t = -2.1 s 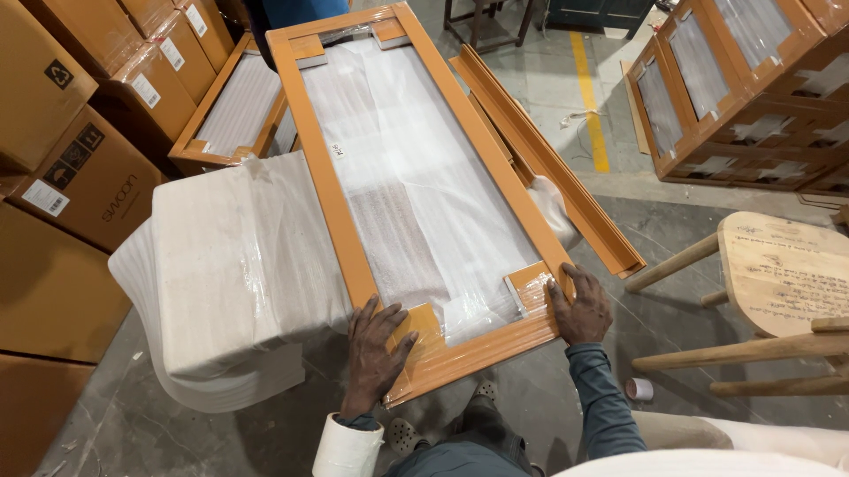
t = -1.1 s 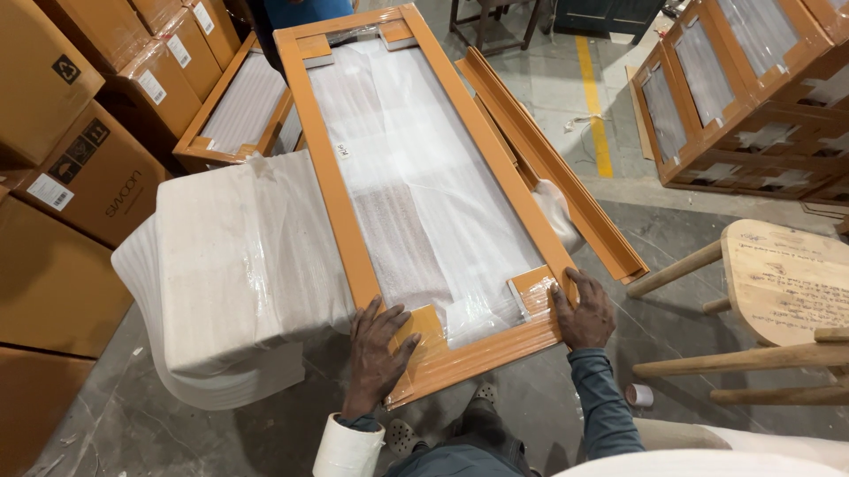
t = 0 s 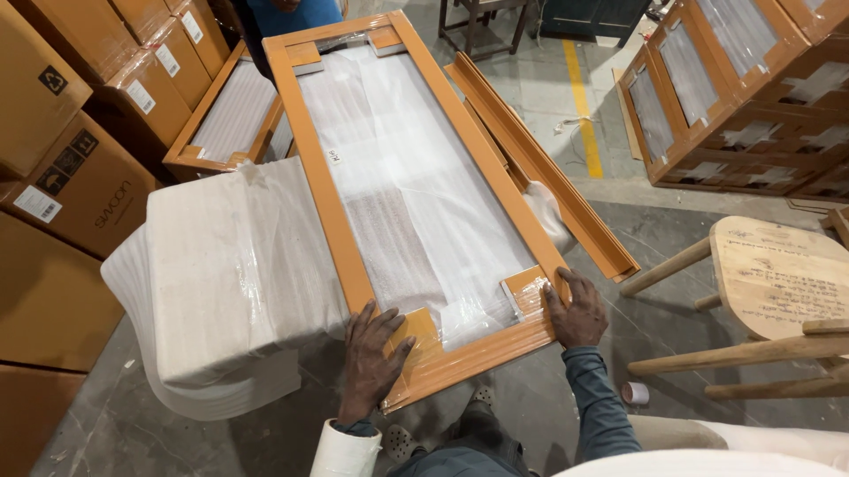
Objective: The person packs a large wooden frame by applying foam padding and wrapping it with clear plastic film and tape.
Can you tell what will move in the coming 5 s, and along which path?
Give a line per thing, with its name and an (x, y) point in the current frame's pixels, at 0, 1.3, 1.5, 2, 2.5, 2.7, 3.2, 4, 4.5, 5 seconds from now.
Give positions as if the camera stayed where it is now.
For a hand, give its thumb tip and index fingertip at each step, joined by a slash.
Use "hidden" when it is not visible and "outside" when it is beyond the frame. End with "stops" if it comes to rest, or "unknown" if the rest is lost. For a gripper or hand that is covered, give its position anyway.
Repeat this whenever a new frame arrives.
left hand: (412, 339)/(402, 318) (412, 341)/(401, 321) (412, 340)/(402, 320) (413, 341)/(401, 321) (412, 341)/(401, 321) (411, 341)/(401, 321) (412, 341)/(401, 321) (412, 342)/(402, 323) (412, 342)/(402, 321) (363, 366)/(378, 358)

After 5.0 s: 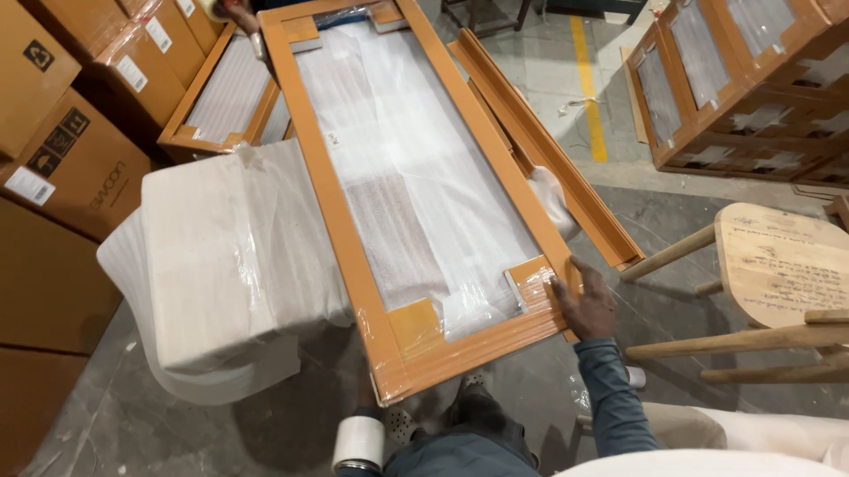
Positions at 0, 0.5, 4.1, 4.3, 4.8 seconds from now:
large foam-wrapped wooden frame: (405, 180) (414, 179) (387, 185) (356, 206) (373, 219)
left hand: (363, 351)/(377, 344) (382, 373)/(400, 368) unknown
right hand: (554, 278)/(574, 259) (579, 277)/(583, 265) (581, 297)/(555, 261) (551, 299)/(531, 277) (530, 309)/(515, 301)

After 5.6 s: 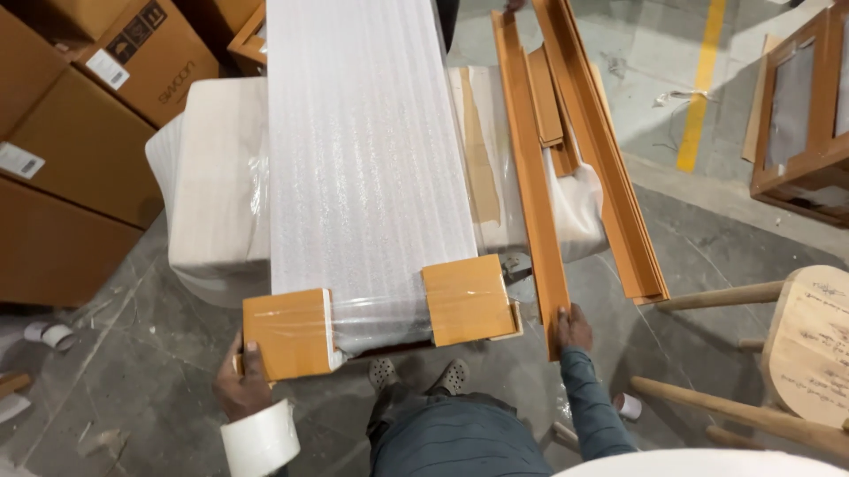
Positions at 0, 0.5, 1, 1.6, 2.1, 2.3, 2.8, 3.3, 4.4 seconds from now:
large foam-wrapped wooden frame: (369, 166) (365, 169) (357, 168) (341, 161) (334, 165) (333, 164) (331, 166) (314, 174) (283, 195)
long orange cardboard edge protector: (531, 186) (546, 187) (470, 204) (465, 214) (490, 218) (495, 217) (411, 195) (271, 204) (142, 244)
left hand: (250, 343)/(244, 331) (245, 342)/(239, 330) (252, 343)/(248, 326) (247, 334)/(239, 317) (246, 338)/(238, 318) (247, 338)/(239, 320) (259, 334)/(239, 313) (269, 334)/(234, 309) (204, 349)/(247, 307)
right hand: (558, 305)/(565, 301) (554, 309)/(542, 309) (530, 322)/(530, 327) (536, 309)/(542, 292) (576, 291)/(588, 278) (576, 286)/(591, 274) (494, 285)/(510, 247) (422, 348)/(439, 323) (269, 349)/(256, 348)

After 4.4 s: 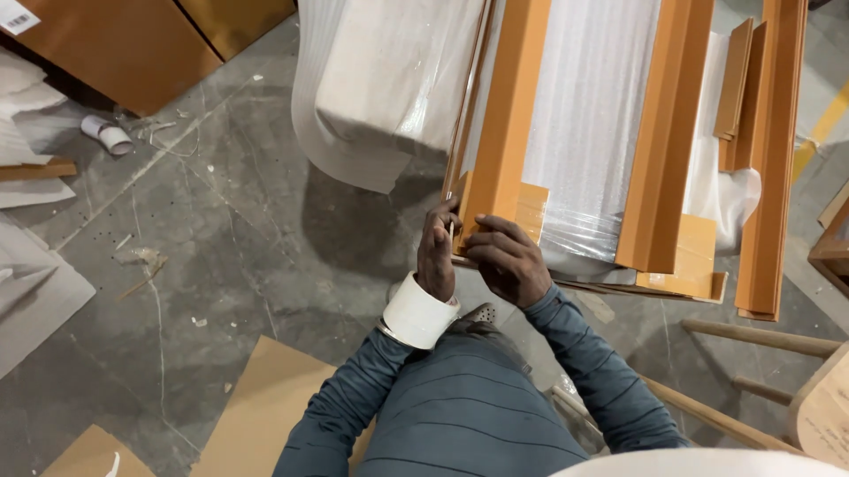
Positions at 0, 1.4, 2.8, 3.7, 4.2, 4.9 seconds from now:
large foam-wrapped wooden frame: (584, 113) (623, 108) (751, 149) (741, 115) (738, 104) (732, 107)
long orange cardboard edge protector: (507, 106) (485, 90) (507, 95) stops
long orange cardboard edge protector: (667, 126) (667, 126) (759, 191) (764, 161) (768, 151) (768, 148)
short orange cardboard edge protector: hidden hidden outside (795, 151) (784, 138) outside
left hand: (430, 232)/(455, 207) (449, 240)/(441, 213) (727, 284)/(704, 278) (720, 307)/(688, 250) (724, 308)/(692, 252) (729, 299)/(693, 246)
right hand: (476, 256)/(473, 251) (728, 232)/(731, 227) (721, 336)/(727, 304) (726, 198)/(739, 189) (710, 197)/(724, 189) outside

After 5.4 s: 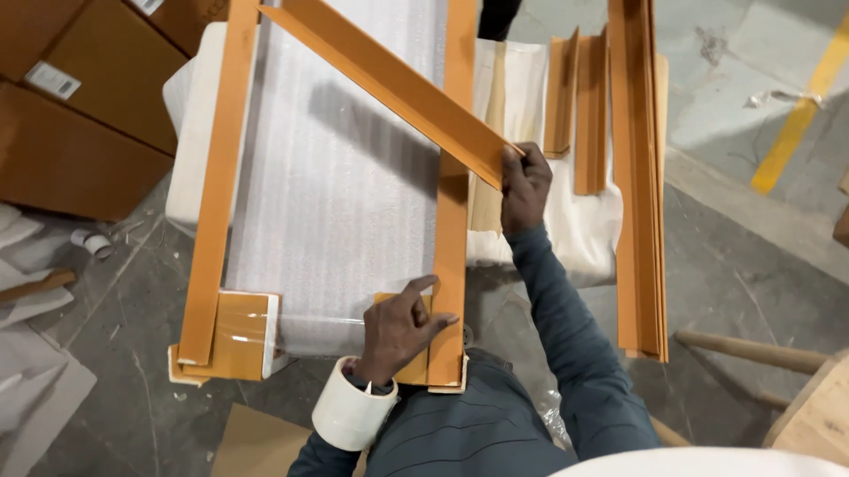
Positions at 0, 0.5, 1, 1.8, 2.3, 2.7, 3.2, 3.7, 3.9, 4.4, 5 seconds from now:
large foam-wrapped wooden frame: (338, 166) (296, 169) (296, 169) (355, 137) (349, 141) (352, 144) (348, 145) (347, 137) (347, 137) (347, 137) (370, 113)
long orange cardboard edge protector: (219, 172) (219, 172) (219, 172) (219, 172) (219, 172) (219, 172) (219, 172) (219, 172) (219, 172) (219, 172) (221, 123)
long orange cardboard edge protector: (452, 186) (435, 142) (435, 142) (469, 150) (469, 157) (468, 157) (463, 153) (444, 152) stops
short orange cardboard edge protector: (391, 93) (275, 242) (328, 142) (454, 16) (454, 16) (454, 16) hidden hidden hidden hidden hidden
short orange cardboard edge protector: (590, 113) (590, 113) (590, 113) (608, 102) (594, 107) (595, 108) (591, 96) (324, 271) (299, 303) (274, 338) (348, 351)
left hand: (456, 321)/(432, 279) (334, 233)/(296, 184) (390, 217)/(349, 175) (485, 306)/(459, 242) (487, 303)/(460, 241) (488, 304)/(460, 241) (480, 306)/(454, 245) (356, 290)/(339, 224) (359, 321)/(343, 265) (327, 319)/(321, 289) (270, 238)/(231, 199)
right hand: (506, 148)/(501, 156) (496, 238)/(471, 235) (484, 206)/(477, 178) (582, 184)/(603, 176) (581, 177)/(582, 176) (568, 181)/(578, 182) (599, 185)/(592, 187) (510, 344)/(499, 312) (456, 380)/(438, 294) (373, 338)/(348, 306) (396, 374)/(381, 313)

